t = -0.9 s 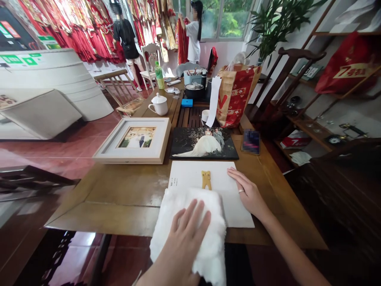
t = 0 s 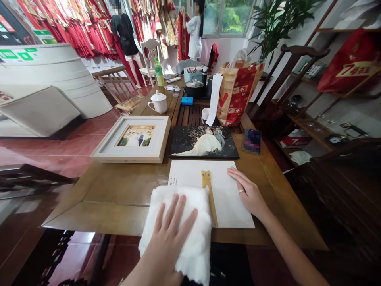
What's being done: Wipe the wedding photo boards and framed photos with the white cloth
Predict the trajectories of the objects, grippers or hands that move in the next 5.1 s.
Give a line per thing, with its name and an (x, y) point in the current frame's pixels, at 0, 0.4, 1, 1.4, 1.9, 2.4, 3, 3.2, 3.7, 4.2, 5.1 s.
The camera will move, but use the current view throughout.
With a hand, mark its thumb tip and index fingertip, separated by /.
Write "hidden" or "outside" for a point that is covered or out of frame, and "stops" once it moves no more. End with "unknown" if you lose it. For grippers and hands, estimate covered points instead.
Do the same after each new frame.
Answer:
white folded cloth: (177, 229) (179, 175) (169, 238) (182, 187) (177, 232) (190, 170) (186, 210) (194, 176) (210, 231) (210, 174) (211, 177)
left hand: (166, 268)/(197, 212) (181, 191)/(190, 170) outside/(191, 226) (184, 208)/(195, 176) (174, 268)/(199, 215) (199, 185)/(202, 165) (196, 233)/(205, 196) (207, 184)/(209, 168) (233, 270)/(233, 221) (226, 192)/(222, 165) (227, 196)/(222, 166)
right hand: (237, 182)/(226, 172) (237, 181)/(225, 172) (236, 181)/(225, 172) (236, 181)/(225, 172) (237, 181)/(225, 172) (237, 182)/(225, 172) (236, 182)/(225, 172) (237, 183)/(225, 172) (236, 181)/(225, 172) (235, 180)/(234, 163) (236, 183)/(230, 167)

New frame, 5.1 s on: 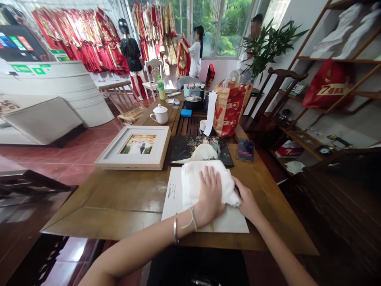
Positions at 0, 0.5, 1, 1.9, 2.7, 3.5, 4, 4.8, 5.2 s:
white folded cloth: (208, 184) (211, 218) (207, 226) (177, 211) (175, 197) (179, 181) (181, 234) (189, 231) (198, 183)
left hand: (224, 204)/(219, 173) (230, 246)/(225, 205) (225, 257)/(223, 210) (174, 247)/(194, 201) (174, 220)/(188, 186) (182, 195)/(189, 174) (178, 263)/(196, 213) (189, 268)/(207, 212) (210, 196)/(210, 173)

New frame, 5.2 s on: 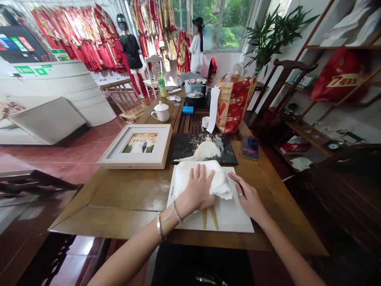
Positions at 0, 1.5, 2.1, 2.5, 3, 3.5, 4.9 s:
white folded cloth: (201, 181) (221, 239) (214, 186) (216, 231) (206, 179) (173, 235) (185, 180)
left hand: (213, 195)/(213, 171) (243, 281)/(242, 228) (229, 206)/(226, 176) (235, 267)/(236, 220) (217, 190)/(215, 169) (163, 274)/(191, 216) (194, 192)/(198, 171)

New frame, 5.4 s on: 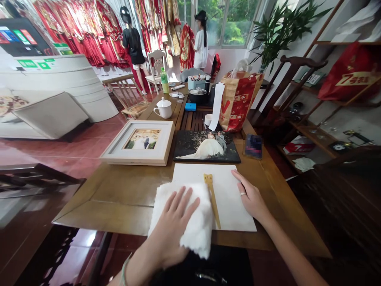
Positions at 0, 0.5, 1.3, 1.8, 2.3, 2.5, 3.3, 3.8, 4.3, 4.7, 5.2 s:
white folded cloth: (182, 216) (184, 190) (196, 181) (204, 205) (211, 197) (215, 232) (215, 208) (217, 188) (222, 239) (224, 231) (216, 185)
left hand: (189, 240)/(200, 201) (196, 210)/(199, 179) (208, 194)/(208, 171) (219, 233)/(222, 192) (228, 223)/(225, 186) (238, 274)/(235, 218) (234, 237)/(231, 195) (237, 209)/(227, 177) (238, 265)/(244, 233) (246, 272)/(241, 216) (232, 204)/(224, 173)

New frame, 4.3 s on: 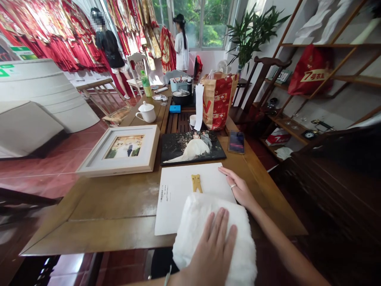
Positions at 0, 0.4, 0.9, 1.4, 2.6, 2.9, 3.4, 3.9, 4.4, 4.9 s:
white folded cloth: (215, 237) (216, 229) (206, 184) (205, 191) (199, 197) (201, 220) (188, 180) (175, 238) (176, 185) (172, 221)
left hand: (232, 259)/(235, 227) (239, 264)/(231, 211) (223, 200)/(212, 171) (223, 208)/(213, 177) (219, 219)/(212, 186) (214, 247)/(217, 206) (198, 190)/(197, 169) (171, 279)/(195, 218) (180, 198)/(192, 176) (169, 244)/(194, 209)
right hand: (226, 175)/(219, 168) (227, 174)/(220, 167) (226, 182)/(221, 169) (225, 185)/(219, 170) (224, 183)/(218, 169) stops

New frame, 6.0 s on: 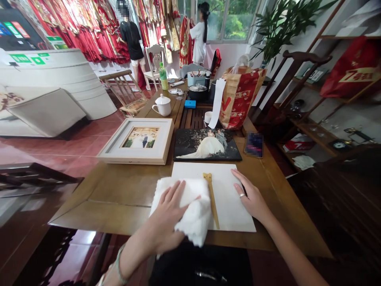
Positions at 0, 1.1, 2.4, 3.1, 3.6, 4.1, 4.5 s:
white folded cloth: (181, 210) (201, 182) (218, 229) (219, 219) (217, 179) (222, 230) (215, 179)
left hand: (180, 227)/(199, 203) (214, 200)/(218, 173) (242, 266)/(241, 217) (239, 256)/(240, 210) (231, 194)/(231, 171) (243, 274)/(244, 218) (230, 197)/(228, 171)

